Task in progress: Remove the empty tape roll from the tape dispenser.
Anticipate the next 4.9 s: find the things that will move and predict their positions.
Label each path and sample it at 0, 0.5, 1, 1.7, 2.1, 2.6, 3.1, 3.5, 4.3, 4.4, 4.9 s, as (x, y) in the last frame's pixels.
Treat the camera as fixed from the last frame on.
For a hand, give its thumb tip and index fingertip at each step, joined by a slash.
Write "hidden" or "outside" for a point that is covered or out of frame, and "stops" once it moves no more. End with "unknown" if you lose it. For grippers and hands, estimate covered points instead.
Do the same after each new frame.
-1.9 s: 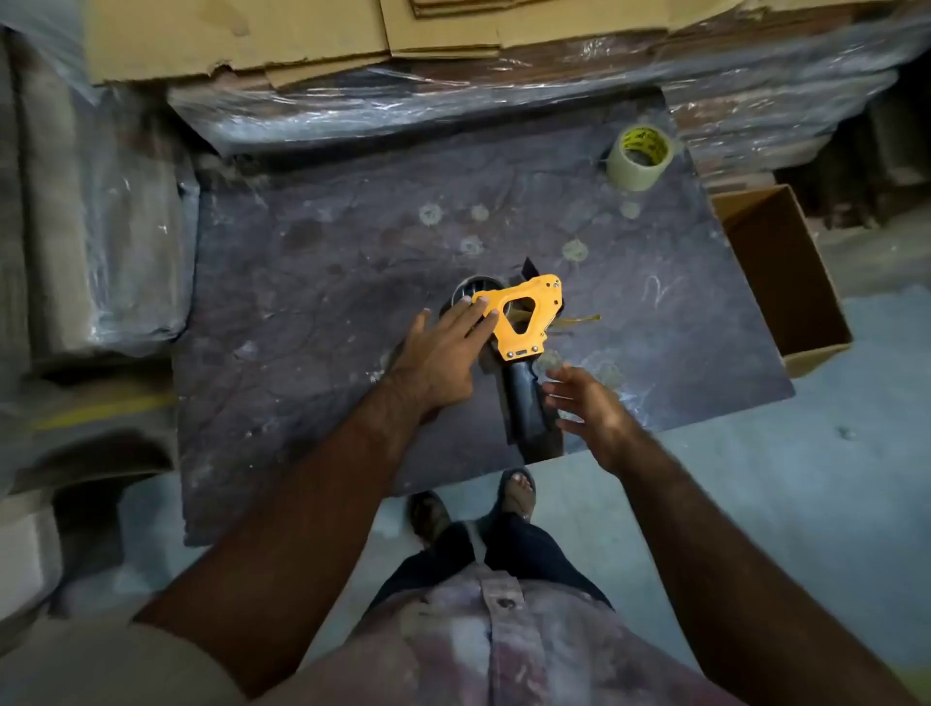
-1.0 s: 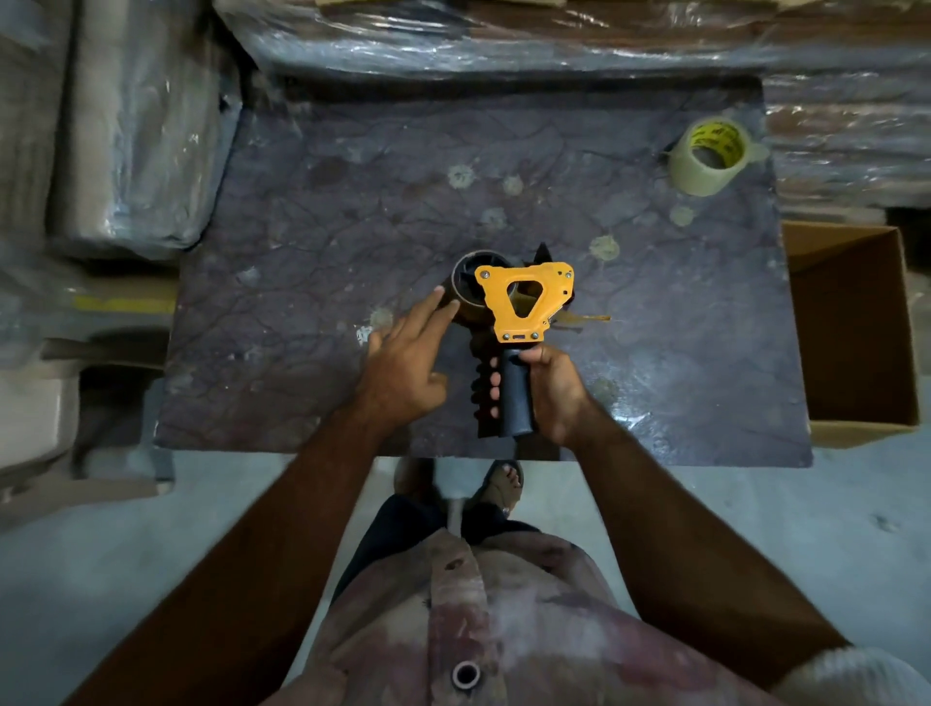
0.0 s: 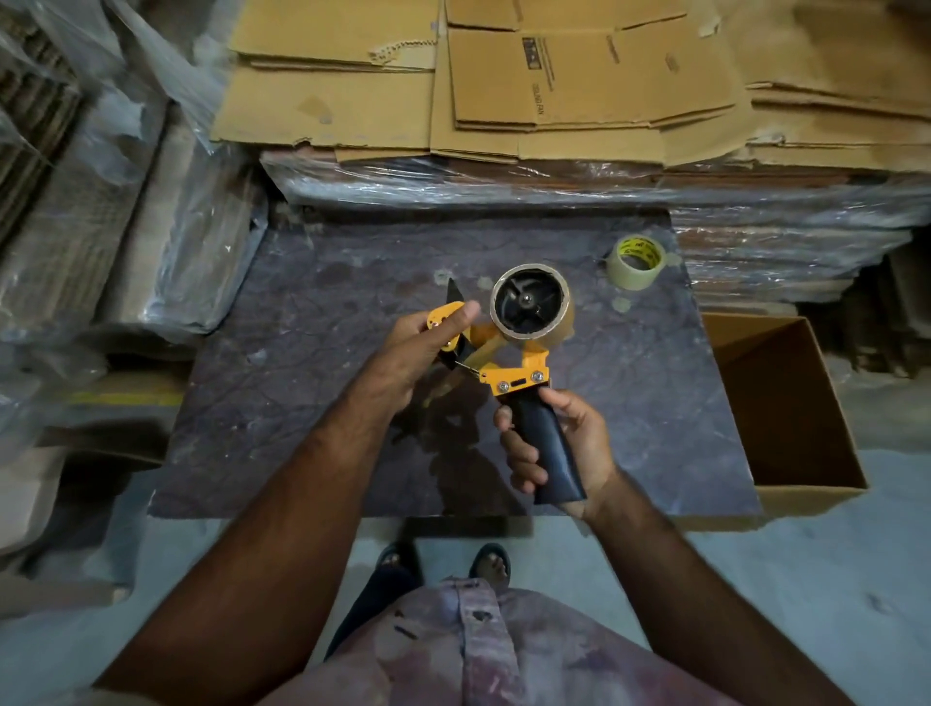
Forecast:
orange and black tape dispenser: (515, 376) (513, 392) (503, 392) (504, 384) (472, 371) (442, 336) (416, 332) (418, 317) (443, 339) (442, 341) (459, 379)
nearly empty brown tape roll: (531, 304) (531, 341) (511, 344) (513, 346) (475, 331) (452, 287) (436, 269) (439, 255) (447, 265) (441, 269) (470, 319)
left hand: (483, 306)/(480, 329) (480, 322)/(465, 341) (457, 386)/(423, 345) (455, 319)/(447, 321) (429, 291)/(418, 291) (370, 283)/(363, 277) (364, 298)/(340, 273) (363, 288)/(338, 266) (378, 263)/(367, 216) (426, 283)/(411, 214) (446, 340)/(507, 290)
right hand: (531, 396)/(497, 428) (507, 429)/(504, 439) (502, 427)/(499, 442) (521, 424)/(511, 444) (484, 409)/(477, 432) (429, 372)/(426, 392) (391, 373)/(386, 386) (385, 353)/(379, 370) (421, 370)/(416, 381) (416, 375)/(413, 385) (435, 415)/(432, 424)

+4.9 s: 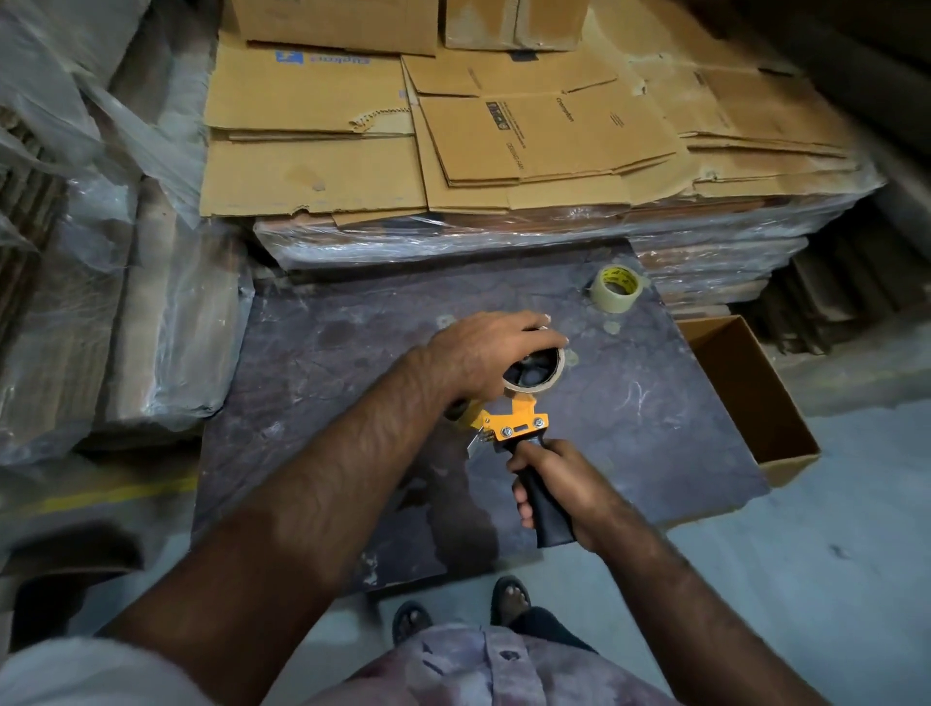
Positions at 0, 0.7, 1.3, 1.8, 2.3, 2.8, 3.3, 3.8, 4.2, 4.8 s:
orange and black tape dispenser: (515, 421) (572, 416) (555, 439) stops
nearly empty brown tape roll: (532, 364) (585, 367) (571, 388) (567, 390) (568, 390) (569, 391) (564, 354) (546, 355) (590, 370) (638, 390)
left hand: (510, 386)/(561, 333) (526, 411)/(530, 379) (549, 373)/(545, 373) (555, 388)/(540, 396) (557, 385)/(542, 387) (553, 380)/(533, 370) (573, 390)/(547, 341) (542, 404)/(532, 330) (532, 372)/(541, 357) (611, 409)/(585, 374)
right hand: (514, 460)/(511, 469) (582, 444)/(583, 452) (576, 386)/(589, 388) (574, 393)/(580, 396) (572, 393)/(585, 407) (571, 386)/(586, 394) (577, 367)/(569, 342) (543, 403)/(557, 309) (585, 415)/(602, 328) (640, 414)/(651, 363)

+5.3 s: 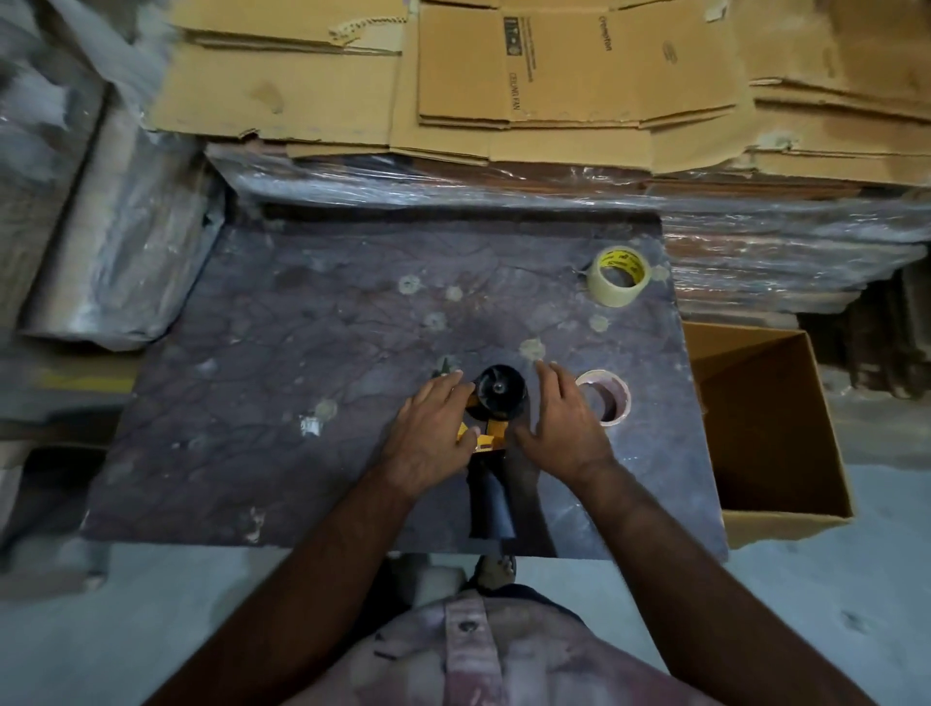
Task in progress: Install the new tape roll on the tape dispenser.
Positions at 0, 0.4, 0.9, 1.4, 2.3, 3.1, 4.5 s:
clear tape roll with yellow core: (617, 275) (617, 275) (617, 275) (620, 271) (416, 291) (314, 357) (499, 378)
left hand: (475, 429)/(469, 383) (438, 444)/(438, 395) (525, 359)/(531, 313) (557, 348)/(549, 326) (385, 265)/(375, 268) (260, 304)/(259, 296) (480, 400)/(479, 339)
right hand: (518, 423)/(541, 369) (483, 456)/(505, 400) (568, 369)/(602, 324) (601, 297)/(607, 284) (419, 308)/(421, 277) (294, 380)/(334, 361) (492, 419)/(518, 334)

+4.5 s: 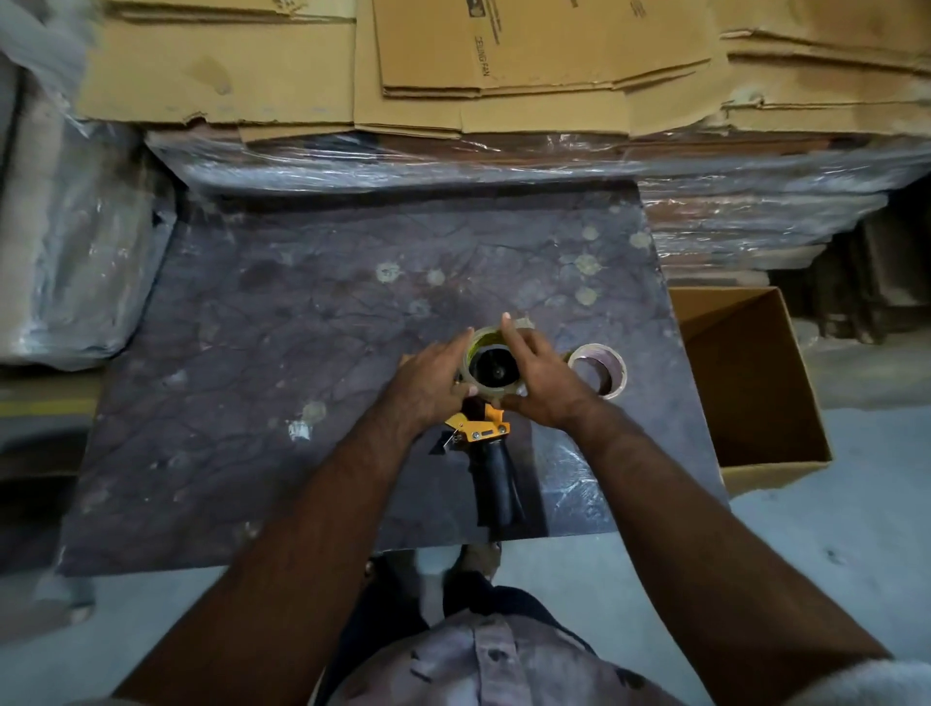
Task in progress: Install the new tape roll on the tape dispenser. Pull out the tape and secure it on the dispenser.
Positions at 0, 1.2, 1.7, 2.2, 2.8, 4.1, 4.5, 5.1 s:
orange and black tape dispenser: (480, 426) (480, 426) (480, 426) (480, 426) (480, 426) (436, 350) (376, 358) (349, 342)
clear tape roll with yellow core: (495, 362) (492, 361) (496, 371) (489, 371) (491, 375) (480, 286) (421, 278) (402, 258)
left hand: (477, 387)/(470, 324) (463, 378)/(468, 325) (478, 390)/(476, 340) (472, 393)/(470, 339) (419, 443)/(437, 393) (388, 320)/(386, 249) (358, 303)/(348, 300) (304, 288)/(301, 289)
right hand: (491, 405)/(509, 315) (493, 394)/(515, 323) (496, 405)/(517, 337) (485, 404)/(510, 337) (532, 438)/(513, 472) (408, 393)/(412, 412) (333, 410)/(334, 430) (287, 398)/(292, 414)

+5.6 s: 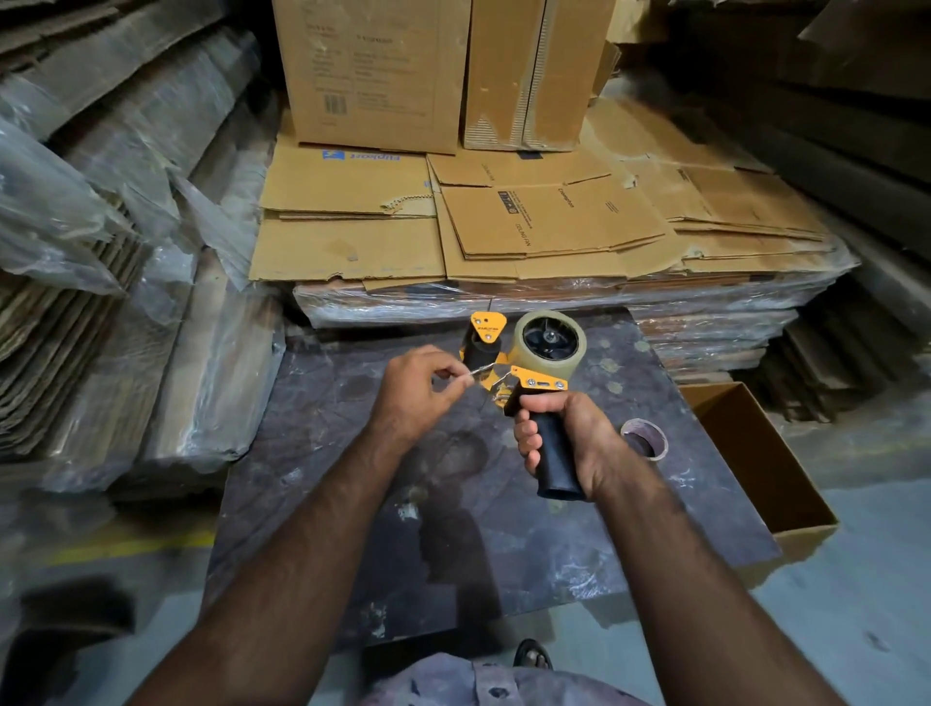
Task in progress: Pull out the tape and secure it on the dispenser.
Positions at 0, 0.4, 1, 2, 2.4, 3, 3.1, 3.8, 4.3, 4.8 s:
orange and black tape dispenser: (529, 381) (542, 385) (557, 367) (552, 384) (554, 383) (561, 403) (569, 412) (639, 418) (626, 445) (638, 464)
clear tape roll with yellow core: (548, 344) (561, 346) (574, 330) (562, 337) (569, 340) (576, 358) (584, 364) (573, 407) (558, 441) (581, 428)
left hand: (468, 379)/(467, 378) (468, 381)/(470, 374) (477, 361)/(482, 359) (475, 322)/(476, 314) (494, 326)/(482, 303) (509, 386)/(493, 331) (515, 391)/(505, 344) (638, 414)/(588, 340) (630, 475)/(589, 414) (589, 413)/(541, 385)
right hand: (517, 409)/(525, 418) (535, 415)/(543, 421) (549, 397)/(557, 405) (547, 422)/(558, 430) (547, 420)/(557, 427) (554, 441)/(562, 449) (562, 449)/(570, 457) (639, 470)/(657, 459) (655, 492)/(664, 482) (644, 498)/(645, 492)

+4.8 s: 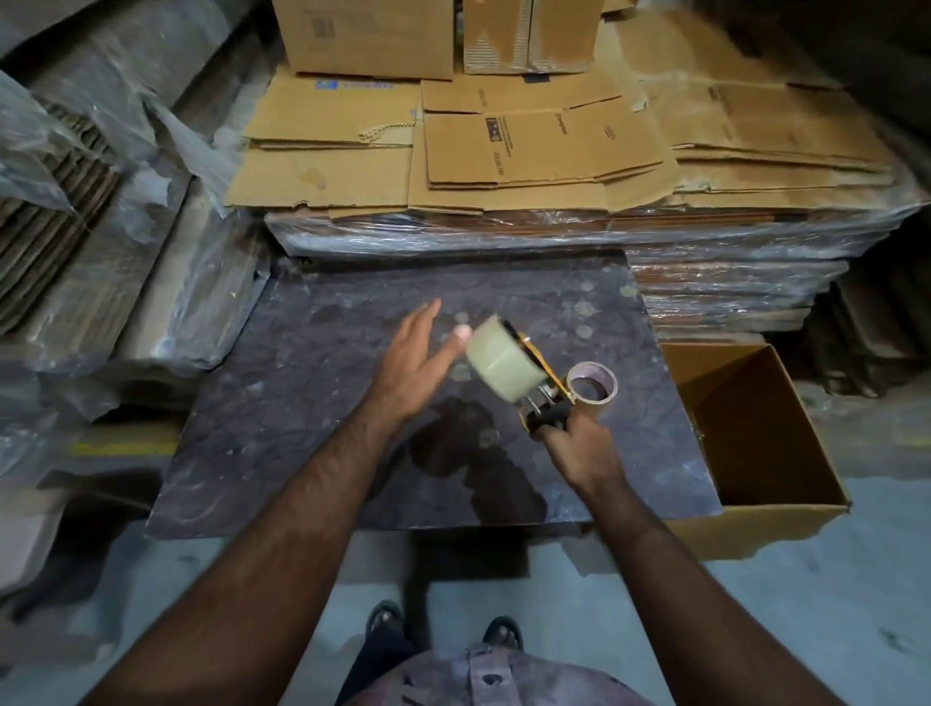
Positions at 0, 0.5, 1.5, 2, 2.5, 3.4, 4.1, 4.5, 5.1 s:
orange and black tape dispenser: (541, 396) (566, 401) (579, 394) (591, 389) (650, 463) (604, 439) (606, 473) (612, 539) (628, 549)
clear tape roll with yellow core: (503, 360) (592, 351) (603, 340) (619, 335) (685, 403) (632, 383) (625, 413) (621, 499) (631, 508)
left hand: (464, 331)/(438, 305) (485, 351)/(492, 423) (523, 399)/(529, 413) (530, 409)/(530, 407) (564, 405)/(564, 408) (530, 372)/(540, 397) (520, 425)/(529, 414) (572, 432)/(560, 428) (591, 438)/(578, 431)
right hand: (533, 427)/(543, 424) (557, 437)/(564, 449) (573, 426)/(583, 438) (585, 422)/(594, 432) (628, 491)/(653, 506) (586, 473)/(608, 489) (594, 504)/(605, 513) (600, 560)/(616, 583) (622, 568)/(638, 597)

